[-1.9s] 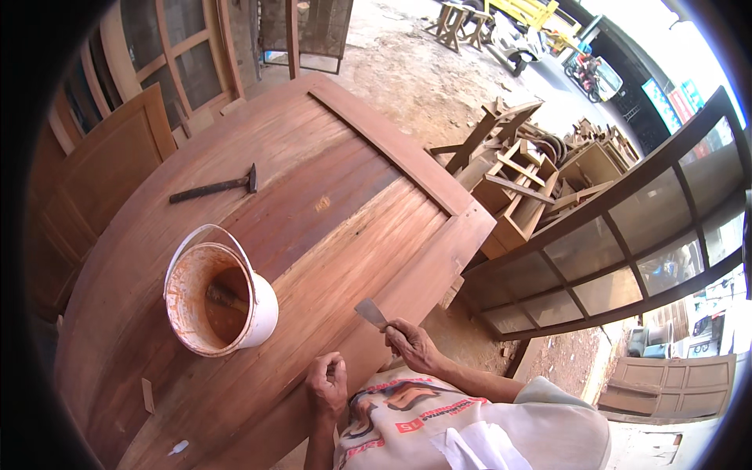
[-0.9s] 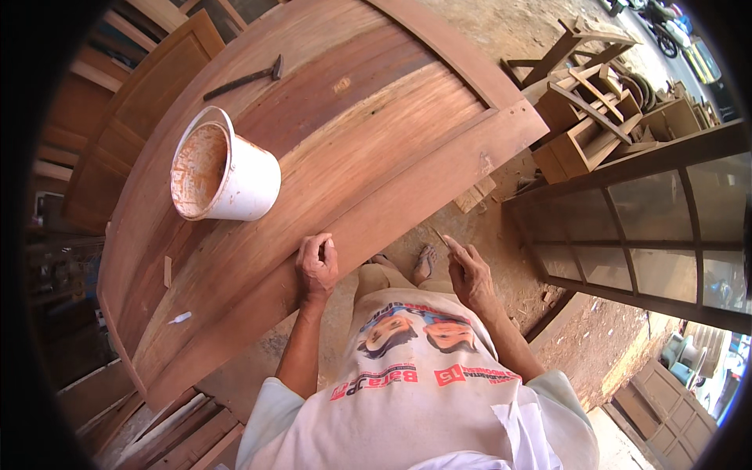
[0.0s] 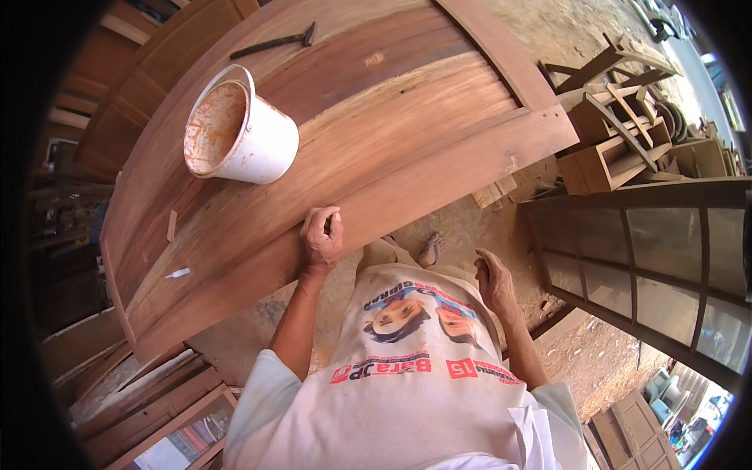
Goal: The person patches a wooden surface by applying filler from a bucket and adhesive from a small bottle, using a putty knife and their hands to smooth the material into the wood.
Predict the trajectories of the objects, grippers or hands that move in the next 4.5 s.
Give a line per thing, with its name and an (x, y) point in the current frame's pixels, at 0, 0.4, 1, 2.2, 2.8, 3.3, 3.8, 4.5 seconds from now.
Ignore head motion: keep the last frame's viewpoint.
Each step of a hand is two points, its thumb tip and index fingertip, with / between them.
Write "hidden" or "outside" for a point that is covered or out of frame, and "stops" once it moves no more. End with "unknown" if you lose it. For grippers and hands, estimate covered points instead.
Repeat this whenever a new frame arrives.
putty knife with wooden handle: (460, 211) (461, 198) (432, 122) (403, 61) (393, 74) (393, 76) (405, 77) (390, 76)
left hand: (336, 215)/(336, 209) (337, 214)/(337, 208) (351, 167)/(349, 156) (356, 209)/(341, 203) (358, 210)/(344, 202) (357, 209)/(343, 203) (359, 183)/(345, 172) (383, 90)/(368, 69)
right hand: (479, 264)/(477, 250) (457, 213)/(460, 185) (434, 134)/(435, 117) (402, 68)/(401, 61) (390, 80)/(392, 72) (391, 83)/(393, 74) (404, 83)/(404, 75) (394, 82)/(389, 71)

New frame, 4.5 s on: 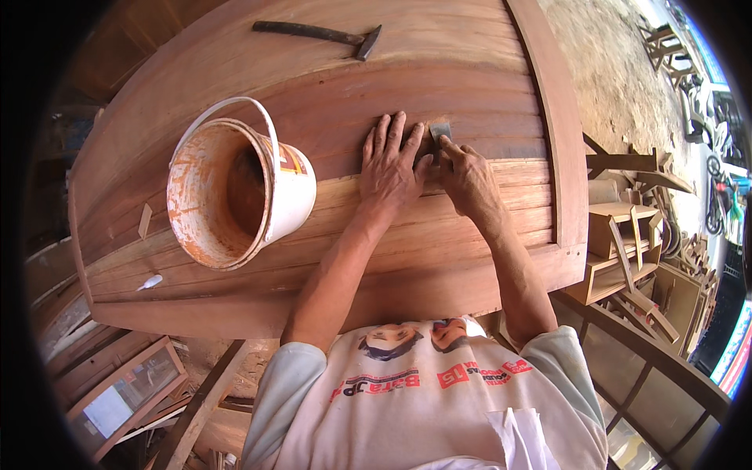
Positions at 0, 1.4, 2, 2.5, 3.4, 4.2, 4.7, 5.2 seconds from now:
putty knife with wooden handle: (442, 143) (434, 141) (439, 138) (462, 131) (470, 141) (448, 139) (482, 172) (492, 176)
left hand: (427, 157)/(420, 123) (411, 153)/(402, 121) (408, 153)/(402, 121) (408, 153)/(402, 121) (417, 164)/(413, 131) (434, 167)/(423, 130) (422, 163)/(413, 131) (445, 193)/(435, 149)
right hand: (444, 156)/(442, 135) (443, 156)/(438, 140) (449, 161)/(442, 139) (466, 153)/(461, 134) (489, 158)/(475, 138) (470, 155)/(451, 135) (497, 182)/(488, 160) (503, 187)/(496, 168)

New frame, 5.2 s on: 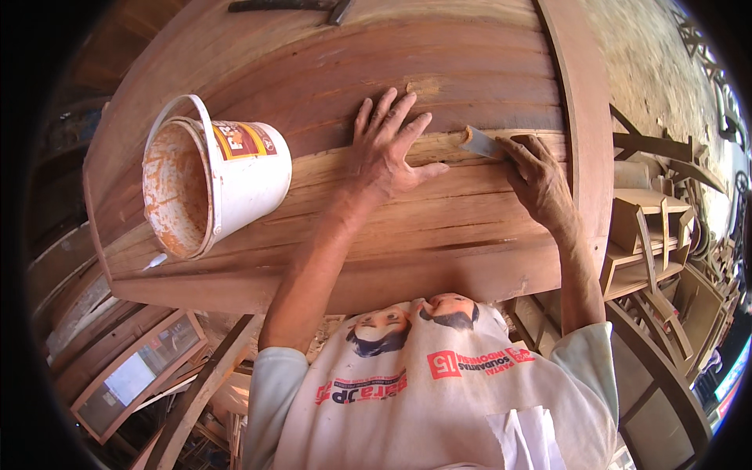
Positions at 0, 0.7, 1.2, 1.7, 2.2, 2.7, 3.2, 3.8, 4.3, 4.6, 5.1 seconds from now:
putty knife with wooden handle: (496, 149) (517, 159) (511, 158) (496, 144) (492, 122) (479, 119) (514, 136) (501, 139) (499, 210) (573, 246) (587, 248)
left hand: (441, 167)/(427, 118) (440, 160)/(438, 129) (428, 164)/(425, 134) (408, 146)/(403, 126) (407, 141)/(403, 125) (404, 137)/(392, 111) (405, 143)/(390, 112) (389, 140)/(380, 115) (382, 127)/(375, 105) (381, 123)/(374, 102) (389, 125)/(380, 103)
right hand: (509, 164)/(501, 141) (524, 174)/(522, 152) (521, 174)/(518, 151) (511, 162)/(506, 139) (508, 141)/(502, 116) (499, 135)/(490, 113) (523, 154)/(522, 133) (507, 166)/(506, 138) (499, 232)/(503, 206) (565, 261)/(573, 244) (580, 256)/(591, 246)

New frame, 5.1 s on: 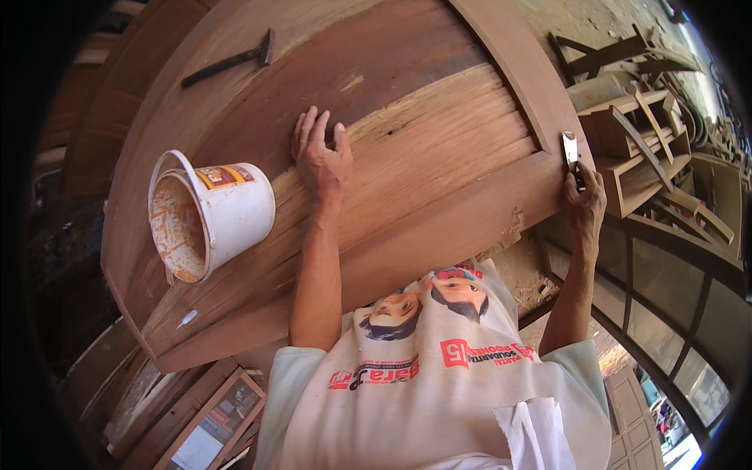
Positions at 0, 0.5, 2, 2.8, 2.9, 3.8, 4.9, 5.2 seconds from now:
small white glue bottle: (188, 317) (188, 317) (385, 215) (388, 71) (387, 68) (364, 64) stops
left hand: (341, 126)/(327, 112) (357, 227)/(347, 211) (384, 227)/(369, 202) (362, 161)/(351, 148) stops
right hand: (571, 176)/(579, 162) (504, 135)/(511, 118) (390, 236)/(382, 213) (424, 80)/(424, 74) (426, 78)/(425, 72) (425, 68)/(420, 56) (410, 64)/(414, 67) (407, 63)/(411, 67)

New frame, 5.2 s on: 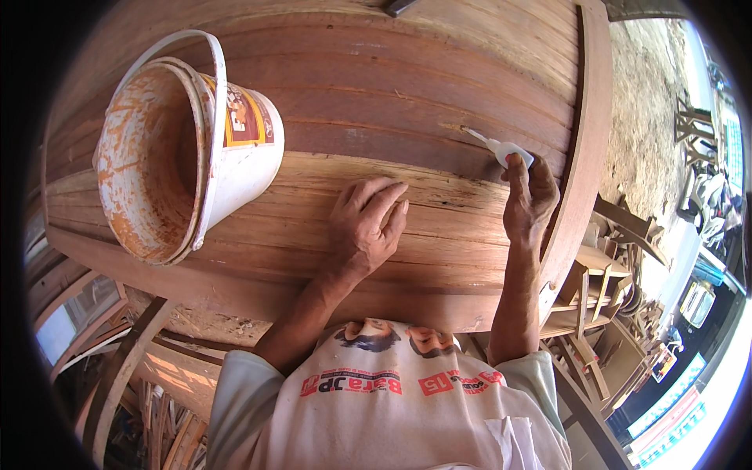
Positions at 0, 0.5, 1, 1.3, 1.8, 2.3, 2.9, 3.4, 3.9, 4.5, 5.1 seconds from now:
small white glue bottle: (506, 152) (498, 147) (489, 144) (489, 144) (496, 144) (502, 146) (505, 149) (508, 150) (502, 150) (504, 151) (524, 210)
right hand: (513, 154)/(507, 154) (505, 149)/(501, 148) (497, 148)/(493, 143) (495, 147)/(492, 143) (503, 146)/(501, 142) (508, 149)/(506, 146) (511, 152)/(511, 152) (514, 151)/(513, 152) (510, 152)/(509, 151) (515, 152)/(507, 153) (510, 205)/(514, 188)

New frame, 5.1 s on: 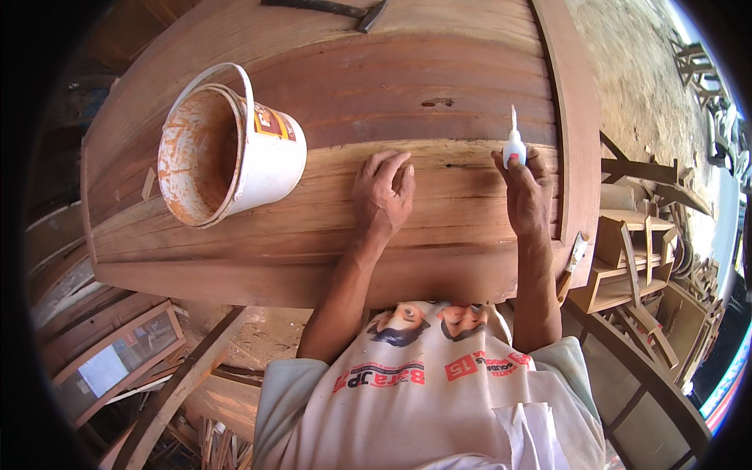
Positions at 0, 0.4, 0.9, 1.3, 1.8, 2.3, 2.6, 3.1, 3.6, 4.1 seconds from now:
small white glue bottle: (513, 148) (502, 185) stops
left hand: (410, 170)/(407, 153) (410, 173)/(404, 151) (428, 184)/(421, 162) (438, 180)/(433, 171) (441, 187)/(435, 174) (430, 187)/(426, 167) stops
right hand: (512, 158)/(512, 144) (493, 187)/(501, 175) (543, 166)/(552, 138) (236, 151)/(243, 149) (225, 146)/(230, 144) (427, 63)/(429, 61) (459, 92)/(461, 92) (465, 95)/(471, 96) stops

